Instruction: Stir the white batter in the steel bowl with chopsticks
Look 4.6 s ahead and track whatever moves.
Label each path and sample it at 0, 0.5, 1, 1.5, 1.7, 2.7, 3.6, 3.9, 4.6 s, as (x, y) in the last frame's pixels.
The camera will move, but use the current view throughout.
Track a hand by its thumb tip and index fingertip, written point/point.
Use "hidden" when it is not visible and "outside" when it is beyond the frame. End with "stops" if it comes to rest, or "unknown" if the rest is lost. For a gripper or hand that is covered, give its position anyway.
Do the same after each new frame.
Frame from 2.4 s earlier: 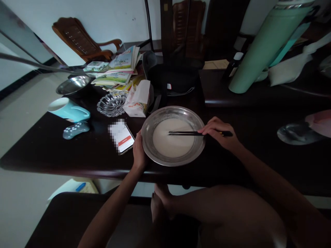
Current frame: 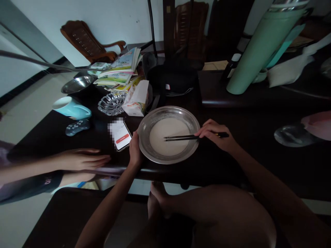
pair of black chopsticks: (196, 136) (202, 132) (199, 137) (200, 132) (196, 136) (201, 136) (201, 132) (196, 135) (195, 135)

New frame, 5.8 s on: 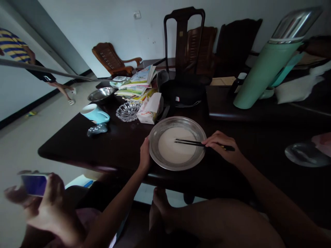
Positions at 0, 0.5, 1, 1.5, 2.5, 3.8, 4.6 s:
pair of black chopsticks: (203, 144) (207, 140) (210, 139) (202, 140) (210, 138) (203, 138) (210, 140)
right hand: (212, 143)/(208, 147) (212, 132)/(209, 142) (217, 126)/(213, 138) (212, 130)/(209, 139) (218, 127)/(215, 138) (209, 132)/(207, 139) (216, 128)/(213, 140)

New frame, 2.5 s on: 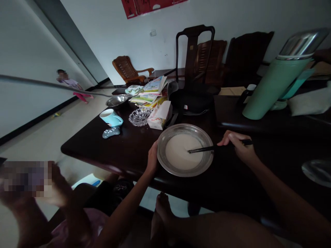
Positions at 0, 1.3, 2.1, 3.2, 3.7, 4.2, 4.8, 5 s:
pair of black chopsticks: (218, 147) (211, 146) (217, 148) (215, 150) (209, 147) (216, 149) (214, 145) (208, 150)
right hand: (225, 135)/(222, 147) (217, 140)/(215, 147) (223, 136)/(220, 148) (220, 139)/(218, 151) (216, 141)/(214, 148) (221, 137)/(219, 149) (219, 137)/(217, 146) (215, 142)/(214, 149)

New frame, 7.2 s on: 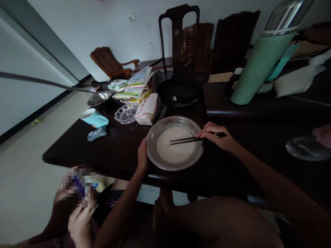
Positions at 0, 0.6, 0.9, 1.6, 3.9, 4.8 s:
pair of black chopsticks: (198, 138) (205, 140) (208, 136) (208, 135) (198, 139) (205, 140)
right hand: (203, 132)/(202, 138) (209, 127)/(208, 139) (212, 124)/(210, 137) (210, 124)/(210, 136) (205, 130)/(205, 139) (207, 128)/(208, 138)

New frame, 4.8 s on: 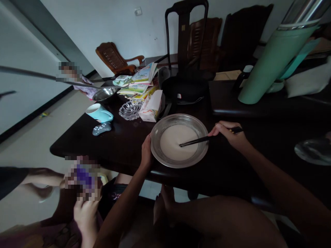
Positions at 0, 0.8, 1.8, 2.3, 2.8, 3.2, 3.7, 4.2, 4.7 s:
pair of black chopsticks: (209, 138) (203, 139) (205, 139) (207, 133) (207, 138) (203, 139) (206, 134) (212, 137) (203, 136)

